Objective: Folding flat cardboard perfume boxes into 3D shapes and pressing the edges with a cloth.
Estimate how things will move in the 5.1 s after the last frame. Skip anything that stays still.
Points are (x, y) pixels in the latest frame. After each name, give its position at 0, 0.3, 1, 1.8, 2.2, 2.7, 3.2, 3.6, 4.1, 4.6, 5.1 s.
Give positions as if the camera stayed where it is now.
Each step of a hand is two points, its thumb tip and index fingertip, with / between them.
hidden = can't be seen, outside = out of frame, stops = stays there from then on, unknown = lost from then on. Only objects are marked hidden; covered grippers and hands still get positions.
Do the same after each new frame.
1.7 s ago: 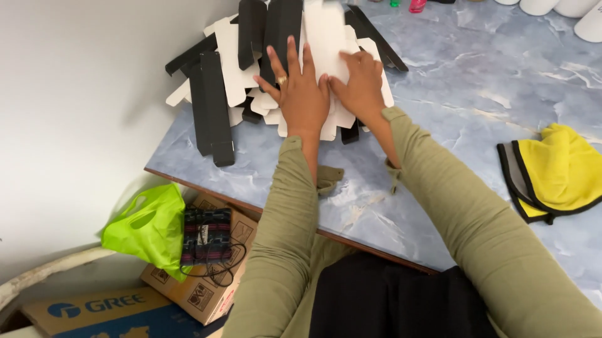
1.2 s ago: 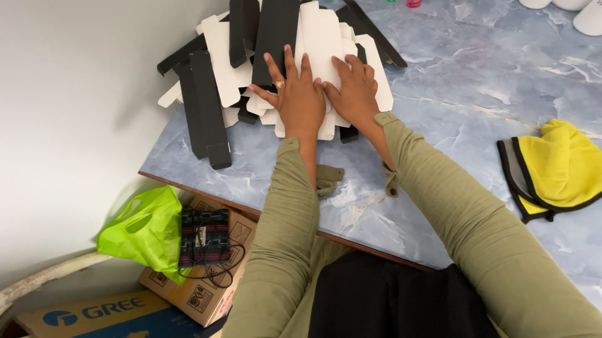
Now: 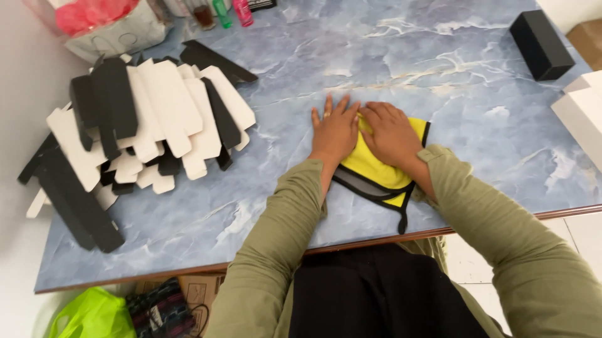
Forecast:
yellow cloth with black trim: (379, 160) (380, 161) (295, 224) stops
assembled black perfume box: (542, 44) (542, 44) (542, 44) (542, 46) (527, 44) (492, 33) (384, 62) (337, 64) (342, 63) (334, 62) (334, 62)
left hand: (357, 119)/(359, 105) (357, 121)/(359, 108) (445, 75)/(438, 51) (500, 80)/(517, 51) (497, 80)/(509, 53) (484, 70)/(480, 44) (379, 88)/(366, 60) (331, 89)/(326, 66) (334, 87)/(330, 64) (322, 73)/(324, 66) (327, 74)/(327, 64)
right hand: (363, 134)/(361, 112) (362, 136)/(363, 115) (508, 49)/(524, 29) (530, 63)/(560, 34) (517, 55)/(543, 36) (491, 49)/(512, 28) (391, 80)/(399, 56) (340, 79)/(349, 60) (352, 77)/(354, 60) (337, 90)/(347, 57) (344, 79)/(347, 56)

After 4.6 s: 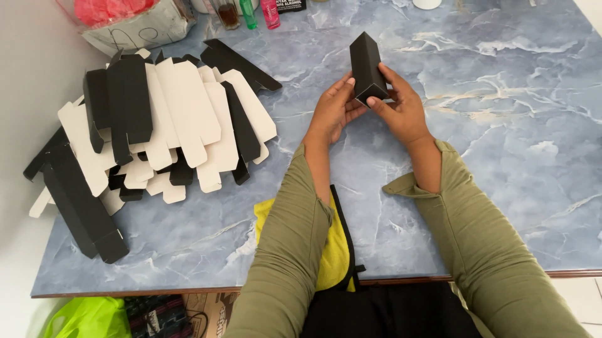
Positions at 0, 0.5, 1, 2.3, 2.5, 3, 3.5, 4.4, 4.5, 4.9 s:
assembled black perfume box: (368, 69) (369, 68) (369, 55) (366, 48) (371, 50) (371, 47) (370, 50) (373, 51) (374, 51) (380, 53)
left hand: (354, 79)/(355, 70) (360, 81)/(358, 69) (358, 85)/(356, 62) (363, 77)/(357, 63) (363, 82)/(360, 65) (367, 83)/(356, 63) (363, 80)/(358, 67) (364, 85)/(358, 64) (364, 86)/(359, 64) (367, 91)/(363, 62)
right hand: (369, 99)/(383, 64) (379, 88)/(384, 63) (377, 90)/(385, 62) (384, 82)/(379, 72) (389, 80)/(382, 73) (377, 88)/(377, 73) (390, 83)/(383, 67) (377, 88)/(379, 71) stops

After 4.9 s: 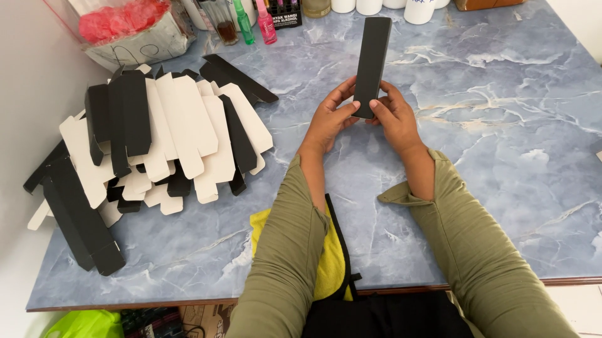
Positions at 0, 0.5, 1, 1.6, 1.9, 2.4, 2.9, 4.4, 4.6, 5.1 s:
assembled black perfume box: (372, 68) (374, 75) (376, 85) (372, 87) (368, 92) (375, 88) (399, 86) (376, 84) (375, 85) (376, 74)
left hand: (360, 103)/(356, 76) (361, 115)/(355, 77) (354, 116)/(356, 81) (347, 114)/(352, 81) (338, 112)/(348, 80) (327, 90)/(321, 73) (368, 119)/(362, 90) (368, 111)/(361, 84) (366, 107)/(361, 85) (365, 112)/(356, 82)
right hand: (373, 101)/(374, 82) (371, 99)/(373, 85) (372, 97)/(376, 88) (392, 91)/(395, 75) (395, 93)/(401, 70) (423, 86)/(420, 68) (436, 79)/(432, 70) (392, 84)/(382, 76) (391, 86)/(383, 76) (372, 103)/(377, 78)

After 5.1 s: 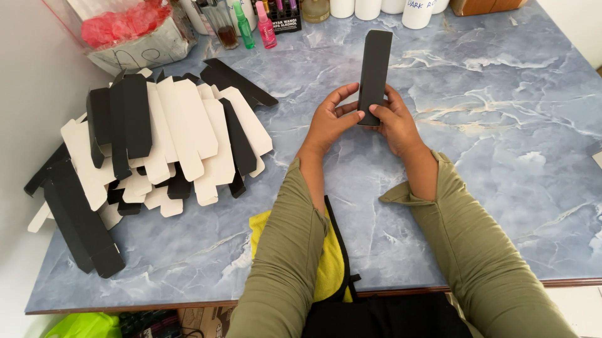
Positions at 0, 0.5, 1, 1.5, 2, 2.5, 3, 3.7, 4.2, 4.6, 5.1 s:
assembled black perfume box: (374, 77) (375, 86) (364, 93) (364, 94) (393, 85) (396, 82) (371, 91) (351, 96) stops
left hand: (363, 114)/(355, 84) (357, 125)/(360, 82) (339, 117)/(352, 83) (347, 109)/(351, 82) (356, 113)/(351, 81) (360, 112)/(355, 84) (352, 110)/(348, 82) (349, 104)/(351, 83) (345, 104)/(350, 84) stops
right hand: (371, 106)/(376, 80) (365, 104)/(370, 92) (376, 101)/(398, 67) (374, 101)/(399, 68) (434, 79)/(447, 66) (381, 93)/(389, 84) (384, 92)/(419, 65) (388, 97)/(389, 76) (381, 102)/(386, 82) (386, 104)/(387, 81) (411, 99)/(406, 77)

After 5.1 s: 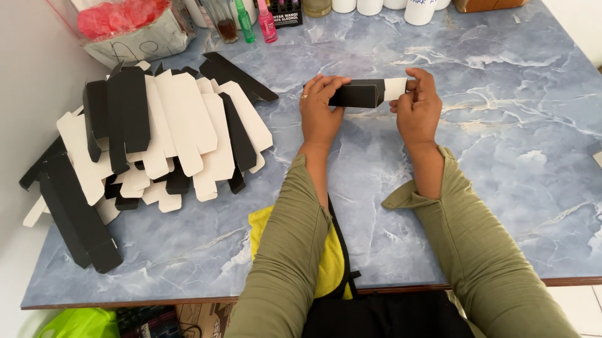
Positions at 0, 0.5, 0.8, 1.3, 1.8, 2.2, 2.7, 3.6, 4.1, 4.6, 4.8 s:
left hand: (345, 103)/(350, 83) (343, 102)/(347, 81) (345, 103)/(348, 81) (356, 106)/(358, 84) (357, 106)/(357, 82) (356, 106)/(356, 81) (343, 100)/(344, 76) stops
right hand: (413, 95)/(409, 73) (412, 88)/(408, 73) (406, 87)/(408, 80) (389, 93)/(391, 88) (390, 86)/(385, 91) (392, 86)/(384, 88) (384, 89)/(392, 82) (381, 93)/(390, 66) (381, 92)/(382, 86) (380, 95)/(385, 74) (379, 95)/(387, 68)

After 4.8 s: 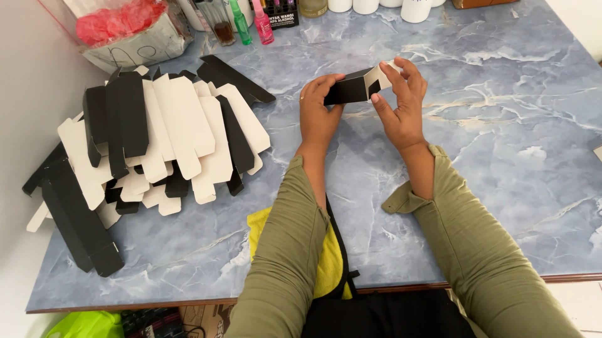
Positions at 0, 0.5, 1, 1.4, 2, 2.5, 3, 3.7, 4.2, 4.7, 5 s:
assembled black perfume box: (346, 88) (346, 90) (345, 91) (343, 92) (344, 88) (342, 86) (338, 78) (344, 79) (341, 95) (336, 89) (337, 89)
left hand: (340, 102)/(344, 77) (339, 101)/(345, 78) (341, 102)/(344, 77) (337, 102)/(342, 79) (340, 100)/(338, 76) (344, 101)/(336, 75) (349, 90)/(332, 74) (345, 107)/(352, 68) (354, 113)/(359, 87) (349, 102)/(351, 92) (347, 103)/(353, 92)
right hand: (373, 94)/(380, 67) (375, 94)/(379, 78) (376, 95)/(375, 86) (376, 94)/(377, 102) (378, 93)/(383, 75) (376, 91)/(377, 73) (349, 124)/(359, 86) (365, 111)/(373, 79) (357, 110)/(366, 85) stops

